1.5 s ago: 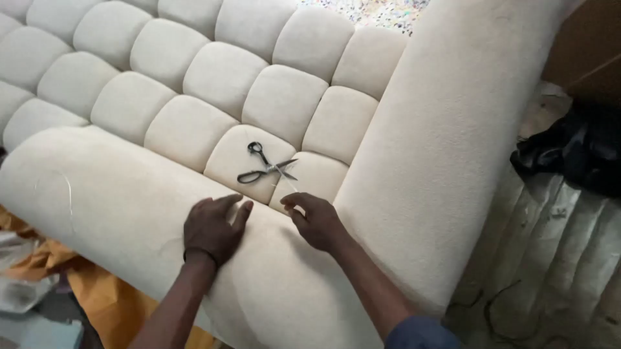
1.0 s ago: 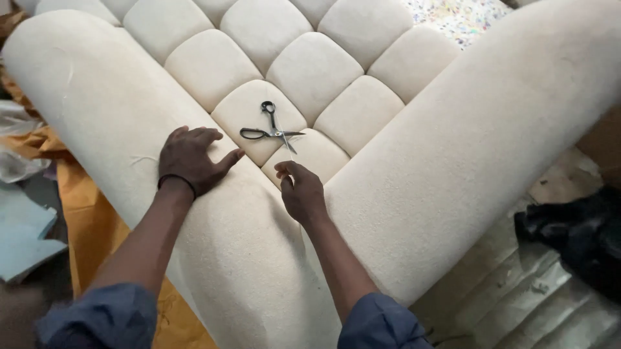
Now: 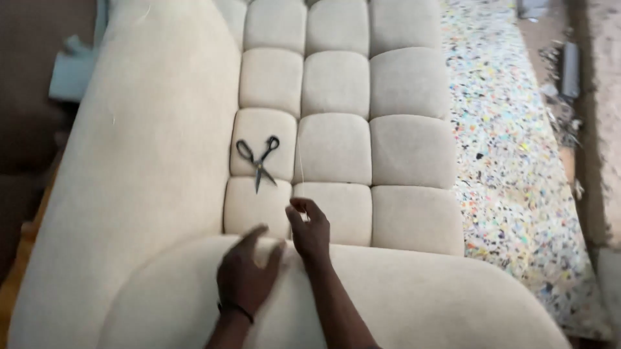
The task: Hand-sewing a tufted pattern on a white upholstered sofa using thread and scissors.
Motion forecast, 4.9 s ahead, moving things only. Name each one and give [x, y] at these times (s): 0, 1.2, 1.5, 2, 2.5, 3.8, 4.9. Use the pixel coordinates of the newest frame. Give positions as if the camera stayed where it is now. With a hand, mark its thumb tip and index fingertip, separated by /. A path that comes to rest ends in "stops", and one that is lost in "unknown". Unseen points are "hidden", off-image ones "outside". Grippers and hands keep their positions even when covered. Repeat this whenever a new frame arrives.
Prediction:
needle with white thread: [302, 184] [319, 157] [339, 149] [337, 155] [337, 147] [341, 156] [340, 151]
left hand: [282, 244]/[266, 228] [330, 185]/[317, 189] [335, 180]/[322, 181] [292, 126]/[284, 116] [296, 117]/[290, 110] stops
right hand: [287, 207]/[291, 202] [341, 185]/[338, 178] [321, 106]/[321, 93] [313, 122]/[311, 108] [315, 99]/[315, 95] [307, 108]/[311, 108] [306, 114]/[311, 109]

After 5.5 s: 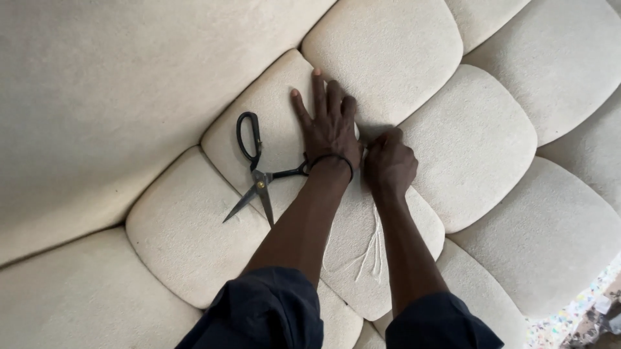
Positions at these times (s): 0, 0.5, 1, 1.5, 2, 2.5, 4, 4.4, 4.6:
needle with white thread: [373, 242] [372, 232] [375, 235] [374, 233] [376, 226] [376, 227] [373, 223] [378, 217] [375, 217]
left hand: [358, 131]/[345, 105] [363, 135]/[349, 104] [364, 135]/[347, 106] [356, 131]/[345, 101] [349, 125]/[350, 96] [364, 151]/[352, 116] [345, 144]/[346, 108] stops
right hand: [379, 142]/[384, 144] [375, 147]/[378, 144] [390, 155]/[389, 152] [390, 152]/[391, 151] [383, 142]/[383, 148] [392, 155]/[382, 150] [388, 147]/[382, 142] [388, 147]/[384, 145] [379, 147]/[383, 141]

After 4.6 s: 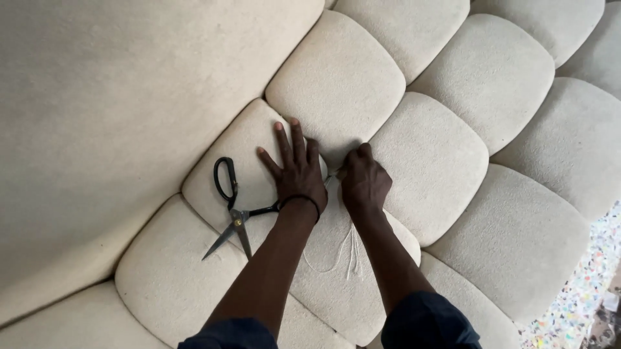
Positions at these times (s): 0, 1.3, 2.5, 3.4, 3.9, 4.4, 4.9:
needle with white thread: [350, 240] [349, 251] [351, 242] [347, 219] [349, 221] [347, 232] [343, 230]
left hand: [312, 176]/[309, 142] [331, 187]/[323, 186] [324, 184]/[328, 174] [352, 242]/[332, 205] [352, 242]/[331, 200] [343, 243]/[313, 222] [312, 212]/[308, 218]

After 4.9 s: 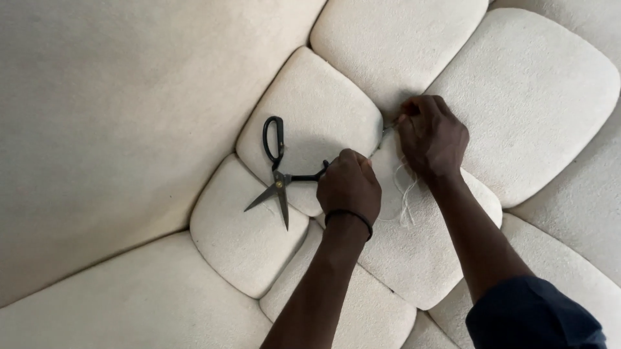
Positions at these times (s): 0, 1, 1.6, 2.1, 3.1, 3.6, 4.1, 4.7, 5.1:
needle with white thread: [402, 182] [407, 176] [407, 183] [408, 175] [363, 148] [434, 203] [451, 220] [420, 211] [425, 209]
left hand: [364, 163]/[361, 170] [363, 154]/[372, 146] [381, 145]/[384, 142] [382, 143]/[380, 140] [357, 144]/[360, 148] [423, 188]/[404, 199] [397, 173]/[377, 191] [384, 176]/[380, 199] [382, 175]/[381, 196]
right hand: [403, 117]/[407, 110] [412, 106]/[411, 107] [406, 111]/[409, 108] [405, 113]/[408, 107] [377, 147]/[375, 135] [490, 196]/[501, 207] [532, 186]/[532, 181] [411, 123]/[424, 123] [417, 120]/[431, 120]

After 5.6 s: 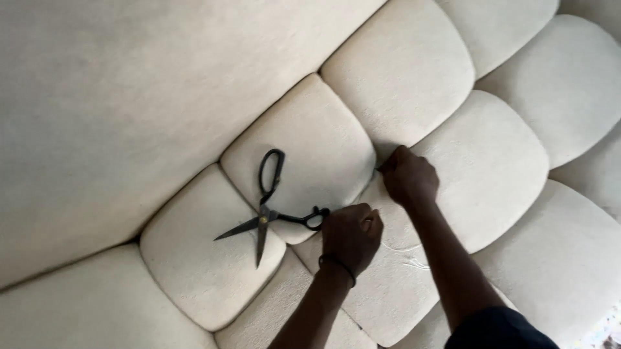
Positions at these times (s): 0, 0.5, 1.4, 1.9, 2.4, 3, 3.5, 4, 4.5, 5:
needle with white thread: [406, 247] [428, 236] [434, 241] [373, 204] [430, 241] [425, 236] [420, 238] [417, 232] [422, 237] [407, 231]
left hand: [376, 212]/[370, 228] [372, 160]/[367, 137] [375, 151]/[362, 136] [375, 148]/[362, 132] [371, 148]/[360, 134] [370, 150]/[365, 143] [367, 146]/[361, 143] [368, 155]/[366, 148] [376, 172]/[363, 166] [365, 166]/[361, 156]
right hand: [389, 163]/[396, 166] [388, 170]/[395, 170] [391, 176]/[399, 178] [394, 176]/[395, 173] [397, 178]/[400, 183] [392, 174]/[389, 179] [391, 181]/[389, 185] [389, 177]/[386, 179] [391, 183]/[390, 190] [374, 175]/[374, 182]

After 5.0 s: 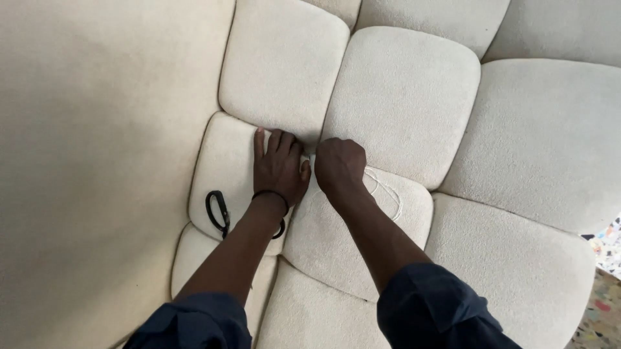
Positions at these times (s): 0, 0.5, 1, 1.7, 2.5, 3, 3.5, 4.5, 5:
needle with white thread: [384, 192] [386, 190] [386, 193] [332, 189] [381, 194] [378, 195] [391, 204] [319, 194] [377, 195]
left hand: [303, 160]/[296, 154] [303, 158]/[295, 146] [302, 156]/[296, 142] [304, 153]/[298, 144] [303, 161]/[295, 150] [299, 152]/[293, 143] [296, 152]/[291, 141] [297, 144]/[291, 151] [300, 157]/[293, 148]
right hand: [328, 160]/[331, 165] [331, 157]/[334, 165] [333, 158]/[335, 164] [337, 161]/[341, 166] [332, 163]/[334, 168] [326, 158]/[327, 166] [337, 170]/[340, 173] [331, 172]/[336, 165] [334, 171]/[337, 172]

